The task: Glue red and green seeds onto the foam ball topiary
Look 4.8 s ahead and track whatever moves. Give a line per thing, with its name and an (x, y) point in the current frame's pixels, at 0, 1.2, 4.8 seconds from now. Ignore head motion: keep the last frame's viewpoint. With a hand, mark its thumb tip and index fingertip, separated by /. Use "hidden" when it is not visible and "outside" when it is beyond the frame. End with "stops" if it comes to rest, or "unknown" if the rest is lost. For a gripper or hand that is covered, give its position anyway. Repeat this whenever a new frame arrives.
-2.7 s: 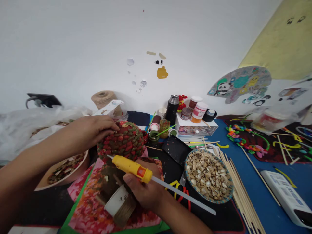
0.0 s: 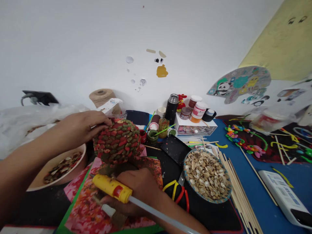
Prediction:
yellow hot glue gun: (113, 188) (110, 193) (114, 194)
right hand: (91, 213)/(116, 189) (91, 217)/(115, 190) (98, 214)/(119, 192)

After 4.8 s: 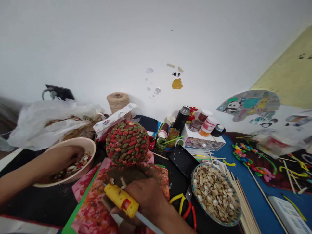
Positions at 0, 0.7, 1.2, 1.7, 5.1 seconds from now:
yellow hot glue gun: (121, 200) (123, 199) (125, 197) (146, 177) (149, 171)
small painted seed shell: hidden hidden (74, 146) hidden (127, 156)
right hand: (105, 219)/(126, 198) (109, 216)/(125, 199) (113, 217)/(126, 199) (139, 185)/(134, 190) (141, 174)/(133, 176)

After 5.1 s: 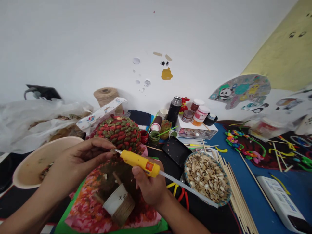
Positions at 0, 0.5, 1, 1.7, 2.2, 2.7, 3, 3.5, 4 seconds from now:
yellow hot glue gun: (140, 163) (139, 163) (138, 164) (135, 166) (131, 170) (128, 173) (125, 176) (121, 180) (118, 183)
small painted seed shell: (113, 151) (112, 151) (111, 149) (109, 148) (112, 130) (115, 118) (119, 119) hidden hidden
left hand: (118, 153)/(114, 149) (116, 150)/(113, 149) (118, 149)/(113, 147) (113, 148)/(108, 146) unknown

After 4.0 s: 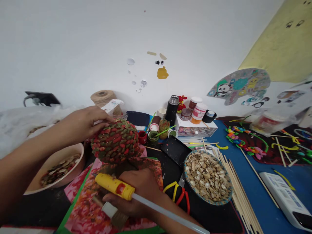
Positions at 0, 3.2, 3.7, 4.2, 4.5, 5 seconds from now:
yellow hot glue gun: (115, 186) (114, 191) (113, 192) (112, 193) (112, 196) (112, 196)
right hand: (99, 205)/(118, 191) (100, 203)/(117, 194) (97, 206)/(117, 195) (96, 208)/(116, 195) (96, 210)/(117, 197) (96, 213)/(116, 196)

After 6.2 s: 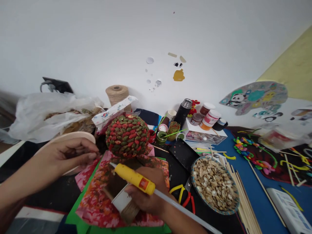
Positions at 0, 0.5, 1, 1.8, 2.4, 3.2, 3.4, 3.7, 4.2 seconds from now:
yellow hot glue gun: (135, 179) (149, 161) (150, 160) (152, 160) (150, 161) (155, 158) (159, 157) (157, 157) (155, 159)
small painted seed shell: hidden (126, 160) (140, 169) (139, 163) (138, 162) (137, 163) (133, 162) (133, 162) (140, 165)
right hand: (123, 192)/(132, 187) (138, 166)/(139, 172) (138, 162)/(138, 168) (138, 159)/(138, 170) (139, 161)/(139, 169) (141, 159)/(142, 171) (146, 157)/(145, 169) (143, 157)/(144, 168) (143, 161)/(139, 169)

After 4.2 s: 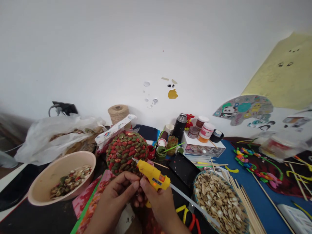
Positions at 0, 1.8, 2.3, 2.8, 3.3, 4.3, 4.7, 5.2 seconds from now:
yellow hot glue gun: (153, 175) (155, 170) (159, 171) (164, 172) (165, 169) (162, 158) (161, 159) (159, 161)
small painted seed shell: (139, 183) hidden (118, 170) hidden hidden (114, 162) (115, 160) (109, 160)
right hand: (141, 178)/(138, 188) (152, 169)/(145, 185) unknown

